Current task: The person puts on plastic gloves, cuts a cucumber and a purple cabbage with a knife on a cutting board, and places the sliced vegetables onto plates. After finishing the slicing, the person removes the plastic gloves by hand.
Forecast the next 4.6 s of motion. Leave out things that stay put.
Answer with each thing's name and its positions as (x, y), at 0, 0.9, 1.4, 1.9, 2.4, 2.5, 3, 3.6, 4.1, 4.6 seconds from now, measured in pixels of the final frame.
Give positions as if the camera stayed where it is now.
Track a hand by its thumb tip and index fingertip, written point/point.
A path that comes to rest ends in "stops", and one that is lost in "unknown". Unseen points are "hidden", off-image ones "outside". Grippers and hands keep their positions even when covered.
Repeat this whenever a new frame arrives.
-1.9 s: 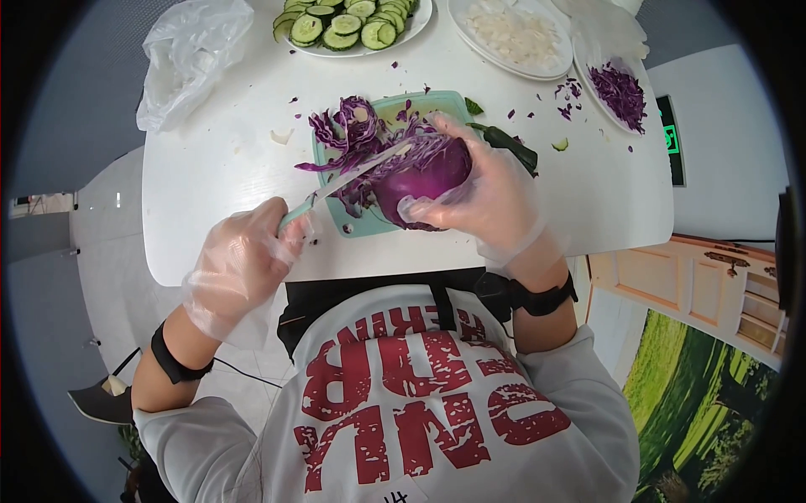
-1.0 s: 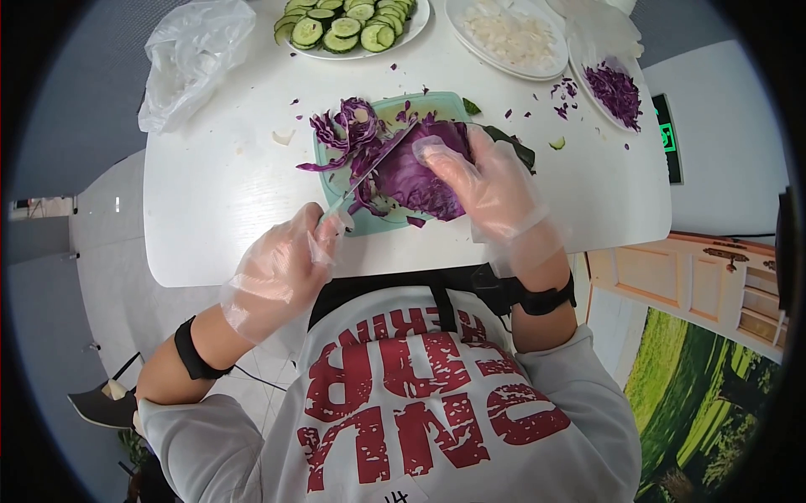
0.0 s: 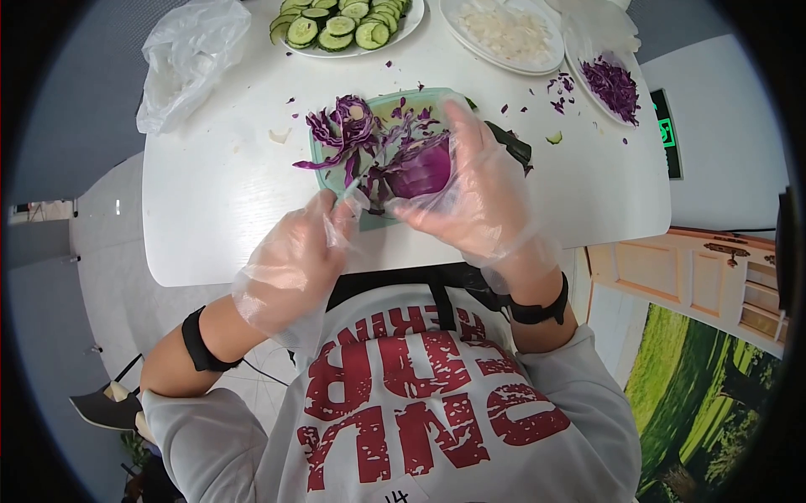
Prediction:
knife with teal handle: (370, 172) (383, 167) (383, 166) (382, 164) (382, 163) (378, 165) (373, 164) (351, 167) (375, 172) (372, 191)
purple cabbage head: (424, 165) (425, 148) (424, 149) (419, 152) (419, 153) (420, 153) (419, 152) (424, 156) (420, 161) (432, 158)
left hand: (347, 213)/(331, 218) (357, 213)/(340, 213) (360, 206)/(337, 212) (361, 204)/(335, 213) (360, 202)/(335, 210) (358, 205)/(332, 213) (351, 198)/(330, 212) (336, 208)/(317, 217) (361, 217)/(344, 220) (358, 243)/(353, 242)
right hand: (404, 194)/(450, 100) (407, 171)/(445, 108) (404, 173)/(446, 107) (399, 173)/(447, 110) (396, 178)/(445, 112) (397, 177)/(446, 112) (397, 180)/(450, 115) (402, 181)/(453, 116) (400, 186)/(448, 116) (415, 176)/(462, 120)

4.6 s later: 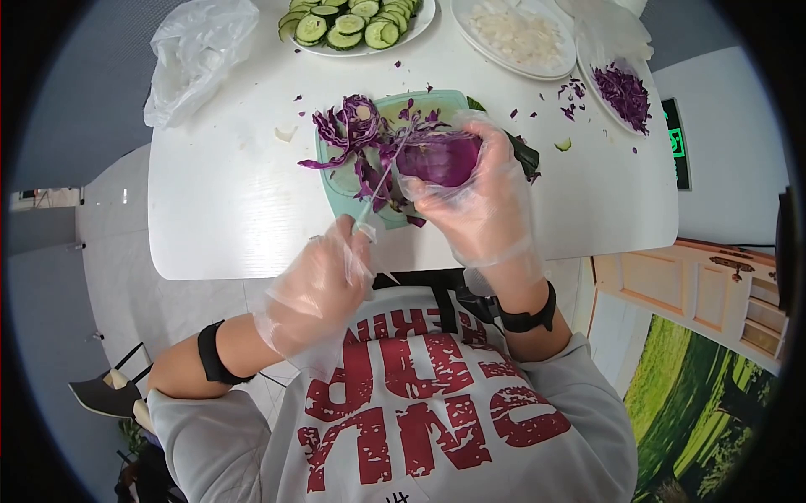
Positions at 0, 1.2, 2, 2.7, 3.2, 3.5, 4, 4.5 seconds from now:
knife with teal handle: (377, 192) (354, 136) (366, 185) (353, 183) (357, 195) (386, 193) (410, 182) (420, 169)
purple cabbage head: (438, 161) (435, 167) (411, 200) (437, 180) (458, 168) (460, 168) (464, 166) (468, 166)
left hand: (360, 245)/(355, 244) (342, 196)/(344, 196) (342, 223)/(333, 244) (328, 227)/(312, 234) (339, 241)/(333, 245) (349, 258)/(351, 248) (381, 253)/(394, 240) (387, 255)/(402, 225)
right hand: (420, 179)/(469, 123) (412, 196)/(460, 130) (416, 230)/(416, 172) (424, 213)/(458, 142) (445, 176)/(477, 133) (448, 168)/(480, 134) (454, 164)/(479, 136) (455, 163)/(483, 133)

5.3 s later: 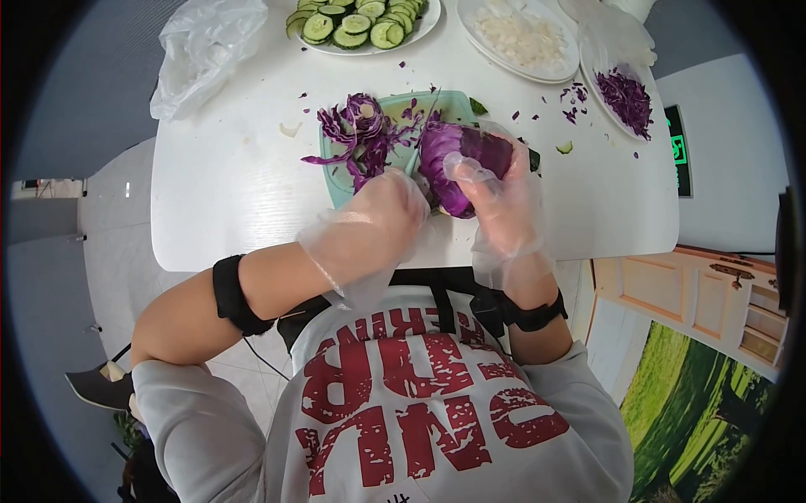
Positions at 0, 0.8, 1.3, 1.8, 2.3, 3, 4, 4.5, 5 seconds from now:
knife with teal handle: (419, 147) (384, 156) (393, 148) (384, 152) hidden hidden (380, 164) stops
purple cabbage head: (463, 165) (496, 152) (520, 148) (534, 136) (365, 111) (232, 98) (137, 87) (186, 54) (215, 45)
translucent white plastic bag: (205, 53) (205, 53) (205, 53) (205, 53) (205, 53) (205, 53) (191, 41) (199, 32) (212, 30)
left hand: (386, 223)/(386, 218) (368, 210)/(362, 214) (368, 194)/(346, 184) (342, 182)/(342, 146) (244, 115)/(351, 103) (260, 159)/(198, 66) (146, 87)/(119, 92) (194, 70)/(166, 55) (223, 67)/(199, 40)
right hand: (455, 163)/(480, 135) (532, 149)/(507, 125) (575, 146)/(515, 109) (595, 142)/(540, 100) (341, 179)/(434, 10) (244, 144)/(202, 7) (204, 31)/(196, 20) (203, 4)/(203, 3) outside

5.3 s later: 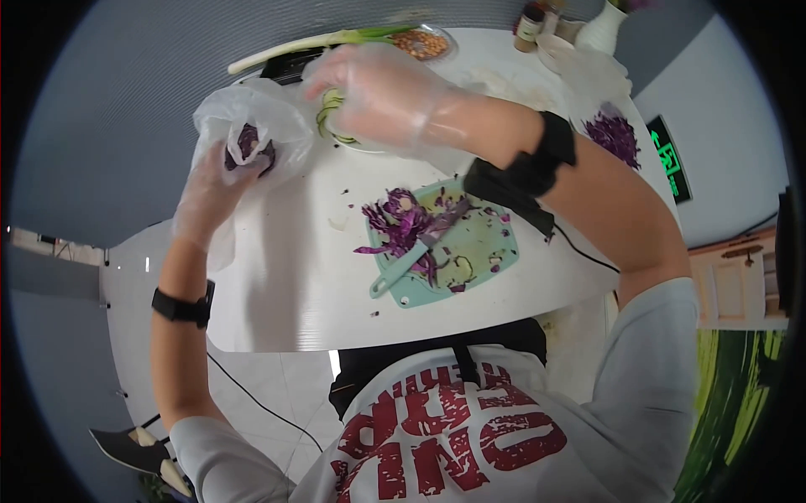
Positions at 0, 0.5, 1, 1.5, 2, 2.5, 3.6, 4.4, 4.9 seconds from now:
knife with teal handle: (422, 246) (422, 246) (420, 249) (351, 245) (341, 234) (381, 248) (434, 245) stops
round purple cabbage slice with core: (403, 205) (403, 205) (403, 205) (403, 205) (402, 201) (459, 230) (469, 241) (464, 237) (462, 238)
left hand: (255, 170)/(228, 139) (359, 316)/(359, 277) (386, 283)/(387, 261) (329, 285)/(323, 285) (327, 281)/(329, 281) (357, 297)/(354, 291) (411, 288)/(402, 270) stops
right hand: (342, 113)/(319, 100) (504, 266)/(503, 252) (503, 290)/(505, 286) (471, 213)/(458, 204) (419, 195)/(394, 187) (459, 235)/(474, 222) (487, 254)/(490, 234) (476, 251)/(480, 247) (465, 245)/(485, 243)

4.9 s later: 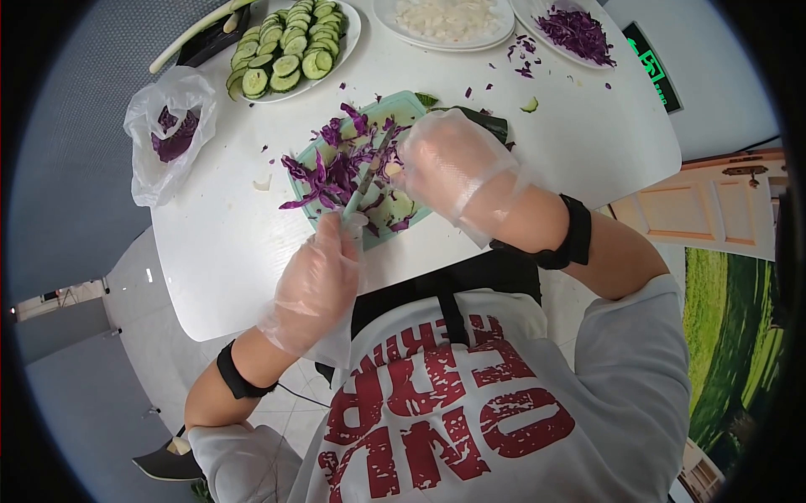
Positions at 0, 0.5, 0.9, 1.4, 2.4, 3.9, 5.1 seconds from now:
knife with teal handle: (368, 177) (365, 184) (369, 178) (371, 178) (373, 174) (360, 195) (374, 183)
left hand: (349, 234)/(336, 223) (345, 236)/(337, 230) (351, 233)/(337, 230) (354, 233)/(335, 234) (346, 244)/(339, 236) (331, 259)/(326, 252) (357, 251)/(347, 243)

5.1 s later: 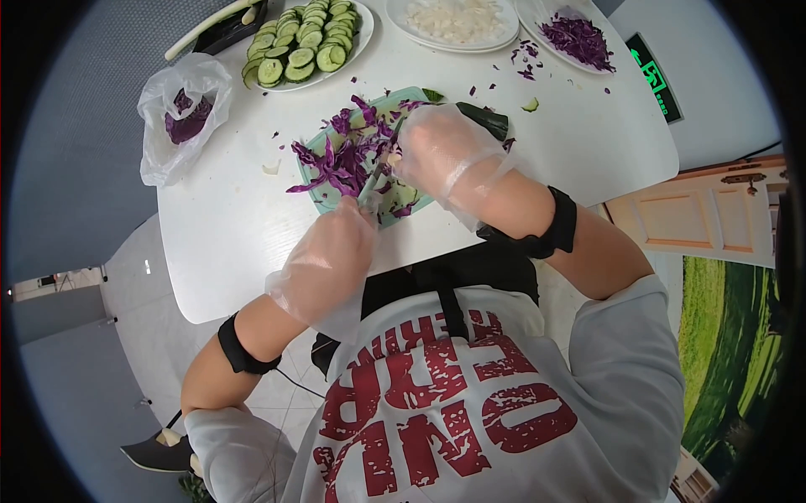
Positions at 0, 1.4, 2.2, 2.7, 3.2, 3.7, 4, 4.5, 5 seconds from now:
knife with teal handle: (380, 170) (378, 175) (371, 189) (372, 174) (372, 184) (375, 182) stops
left hand: (360, 235)/(351, 226) (351, 242)/(351, 233) (343, 259)/(344, 246) (348, 241)/(349, 224) (366, 234)/(352, 234) (366, 235)/(352, 231) (358, 250)/(356, 242) (357, 260)/(358, 252) (363, 260)/(361, 252)

